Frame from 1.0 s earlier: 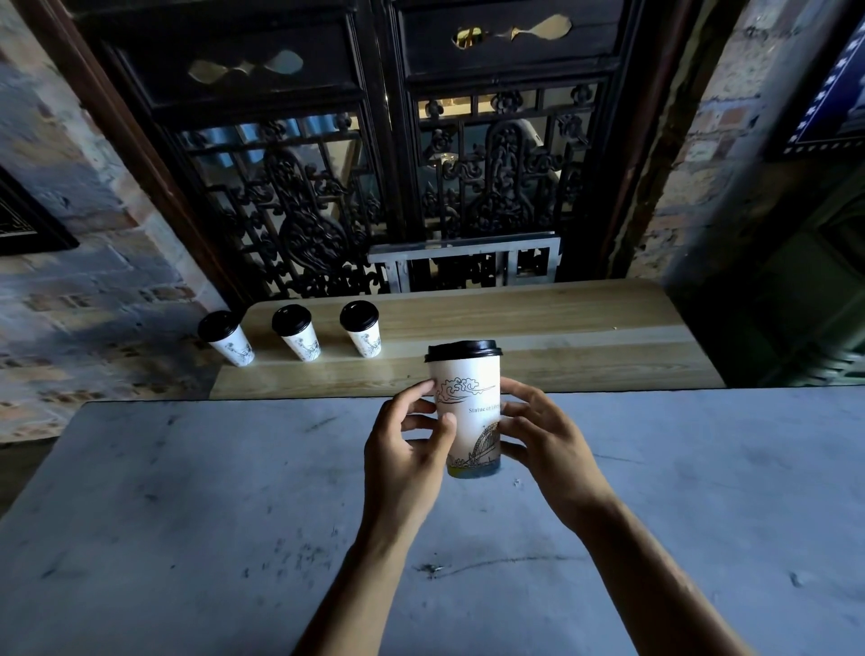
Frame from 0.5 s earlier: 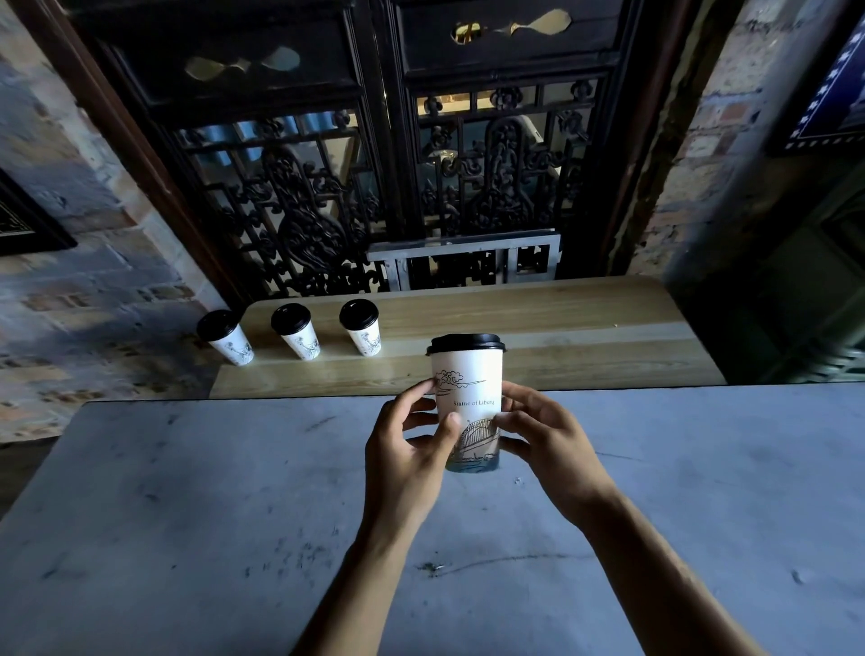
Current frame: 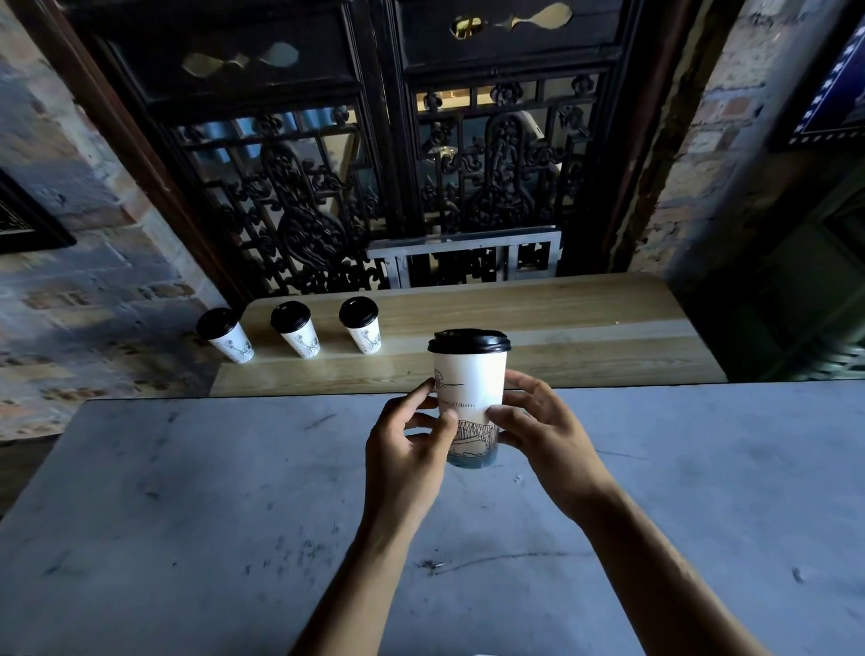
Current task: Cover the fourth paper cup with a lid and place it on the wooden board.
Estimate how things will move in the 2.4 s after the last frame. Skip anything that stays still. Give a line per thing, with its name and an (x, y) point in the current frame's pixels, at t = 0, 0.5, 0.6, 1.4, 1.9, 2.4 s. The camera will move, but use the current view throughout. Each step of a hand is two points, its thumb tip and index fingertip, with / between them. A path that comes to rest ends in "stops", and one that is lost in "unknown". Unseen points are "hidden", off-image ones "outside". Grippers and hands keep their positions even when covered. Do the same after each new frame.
white printed paper cup with black lid: (470, 396) (467, 396) (469, 396) (476, 397) (441, 364) (426, 317)
left hand: (447, 414)/(436, 381) (447, 413)/(436, 391) (456, 416)/(445, 391) (468, 427)/(455, 401) (429, 387)/(421, 368) (419, 347)/(410, 326)
right hand: (491, 413)/(493, 380) (496, 416)/(495, 384) (498, 415)/(499, 383) (505, 424)/(498, 385) (454, 392)/(448, 365) (428, 337)/(436, 317)

